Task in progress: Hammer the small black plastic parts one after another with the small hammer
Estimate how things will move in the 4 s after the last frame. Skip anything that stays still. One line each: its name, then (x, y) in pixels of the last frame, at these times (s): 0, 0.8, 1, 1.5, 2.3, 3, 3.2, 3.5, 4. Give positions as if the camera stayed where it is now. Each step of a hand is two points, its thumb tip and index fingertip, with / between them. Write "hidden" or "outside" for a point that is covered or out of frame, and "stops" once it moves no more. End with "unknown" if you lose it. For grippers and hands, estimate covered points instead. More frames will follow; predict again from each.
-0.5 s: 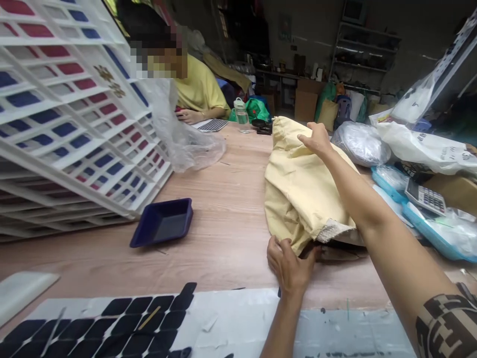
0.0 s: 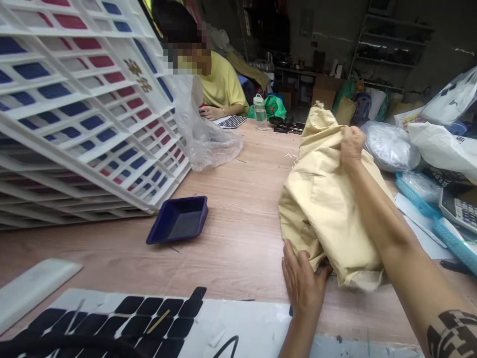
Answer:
yellow woven sack: (332, 197) (347, 210) (341, 209) (343, 207) (346, 214) stops
small black plastic part: hidden hidden (370, 330) (370, 330) (368, 331) (358, 347) (355, 346) (354, 342) (357, 340)
left hand: (321, 265)/(311, 259) (318, 263)/(303, 242) (324, 265)/(305, 245) (329, 272)/(309, 252) (367, 353)/(365, 338) outside outside outside outside
right hand: (346, 127)/(347, 138) (395, 149)/(398, 162) (376, 148)/(378, 158) (460, 316)/(457, 294) outside outside outside outside outside

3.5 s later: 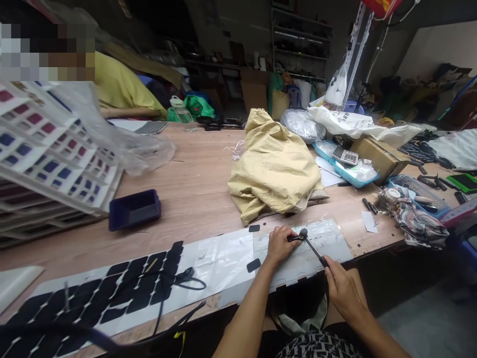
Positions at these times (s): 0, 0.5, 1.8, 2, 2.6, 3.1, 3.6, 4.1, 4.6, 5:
small hammer: (315, 250) (316, 245) (337, 229) (338, 227) (337, 224) (337, 225) (331, 232) (310, 243) (317, 241) (337, 217)
small black plastic part: hidden hidden hidden hidden hidden (297, 220) (295, 235) stops
left hand: (298, 241)/(296, 239) (298, 241)/(296, 239) (306, 317)/(309, 301) (321, 262)/(323, 255) (284, 199)/(290, 196) (298, 220)/(296, 218) (296, 236)/(296, 232) stops
right hand: (328, 269)/(321, 256) (329, 266)/(323, 252) (334, 244)/(332, 242) (335, 243)/(332, 242) (335, 242)/(333, 243) (335, 241)/(333, 243) (333, 248)/(329, 244) (323, 260)/(318, 249) (328, 256)/(323, 246) (336, 228)/(333, 235)

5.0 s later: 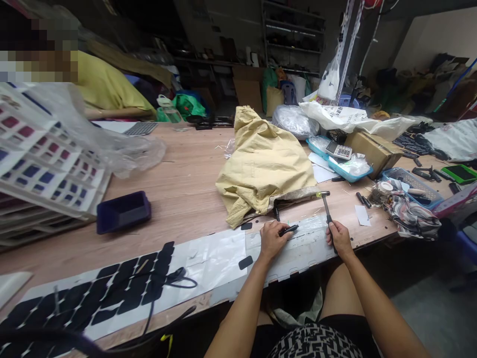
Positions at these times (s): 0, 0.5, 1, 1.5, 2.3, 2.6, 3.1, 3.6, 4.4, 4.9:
small hammer: (328, 212) (325, 213) (326, 213) (321, 219) (306, 237) (313, 229) (323, 216) stops
small black plastic part: (277, 213) (277, 213) (274, 212) (288, 232) (286, 231) (288, 231) (292, 259) hidden hidden hidden
left hand: (290, 232)/(289, 229) (303, 291)/(305, 280) (278, 214)/(274, 215) (290, 235)/(289, 229) (290, 234)/(289, 230) (289, 234)/(289, 230) (295, 258)/(295, 254) (301, 268)/(303, 261) (292, 200)/(292, 198) (291, 231)/(291, 227)
right hand: (329, 223)/(326, 230) (328, 224)/(326, 231) (329, 224)/(328, 233) (324, 234)/(322, 228) (320, 252)/(314, 242) (322, 241)/(318, 234) (327, 227)/(325, 231) stops

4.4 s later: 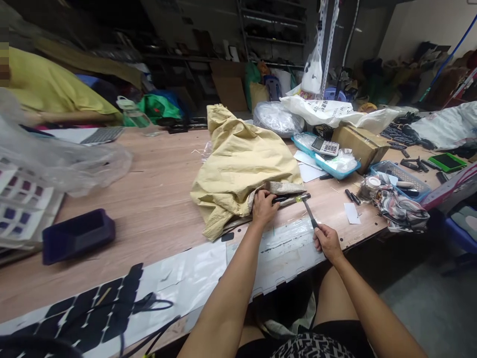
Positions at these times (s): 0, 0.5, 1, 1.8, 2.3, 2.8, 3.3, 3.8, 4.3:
small hammer: (311, 215) (311, 215) (299, 237) (300, 241) (318, 213) (315, 214) (316, 212) (317, 211) (294, 244)
left hand: (278, 203)/(278, 200) (279, 235)/(278, 232) (280, 238)/(279, 233) (280, 237)/(280, 233) (283, 246)/(282, 242) (290, 274)/(289, 268) (270, 202)/(266, 202) (275, 240)/(275, 235) (276, 238)/(275, 235)
right hand: (315, 229)/(314, 234) (315, 228)/(314, 234) (311, 250)/(306, 241) (313, 254)/(308, 245) (319, 222)/(317, 228) (317, 224)/(317, 227) (318, 224)/(316, 227) (318, 227)/(316, 225) (307, 258)/(300, 249)

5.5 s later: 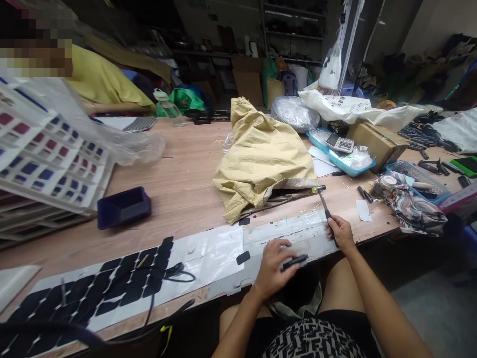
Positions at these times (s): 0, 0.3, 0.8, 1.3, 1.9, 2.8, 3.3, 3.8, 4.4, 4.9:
small hammer: (326, 207) (326, 208) (326, 208) (325, 207) (326, 210) (305, 236) (332, 206) stops
left hand: (295, 260)/(295, 256) (300, 287)/(303, 276) (290, 194)/(291, 195) (293, 198)/(290, 197) (287, 230)/(287, 225) (286, 230)/(286, 226) (287, 231)/(286, 228) (300, 286)/(303, 276) (278, 193)/(275, 193) (283, 229)/(284, 225)
right hand: (329, 218)/(327, 221) (328, 218)/(326, 220) (328, 219)/(326, 221) (328, 219)/(326, 221) (327, 228)/(327, 223) (317, 252)/(311, 239) (332, 218)/(330, 219) stops

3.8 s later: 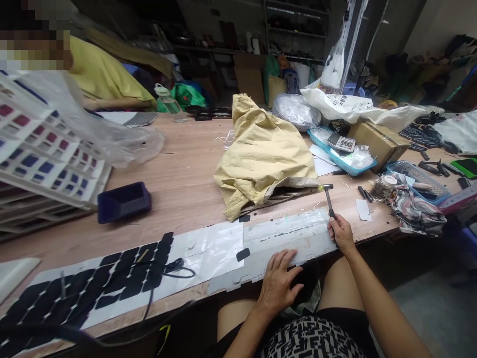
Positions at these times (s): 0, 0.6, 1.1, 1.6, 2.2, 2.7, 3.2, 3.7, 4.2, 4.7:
small hammer: (330, 205) (330, 206) (330, 206) (327, 211) (305, 233) (318, 216) (330, 205) stops
small black plastic part: hidden hidden (285, 224) (287, 225) (285, 224) (287, 224) (293, 253) hidden hidden hidden
left hand: (299, 285)/(302, 275) (278, 192)/(275, 191) (283, 227)/(283, 223) (287, 227)/(286, 223) (287, 227)/(286, 224) (286, 227)/(286, 224) (292, 255)/(292, 250) (302, 263)/(302, 259) (273, 193)/(268, 192) (285, 221)/(284, 218)
right hand: (330, 217)/(329, 219) (330, 218)/(328, 219) (331, 218)/(328, 220) (328, 226)/(326, 219) (317, 247)/(311, 236) (323, 231)/(321, 224) (330, 217)/(330, 223) stops

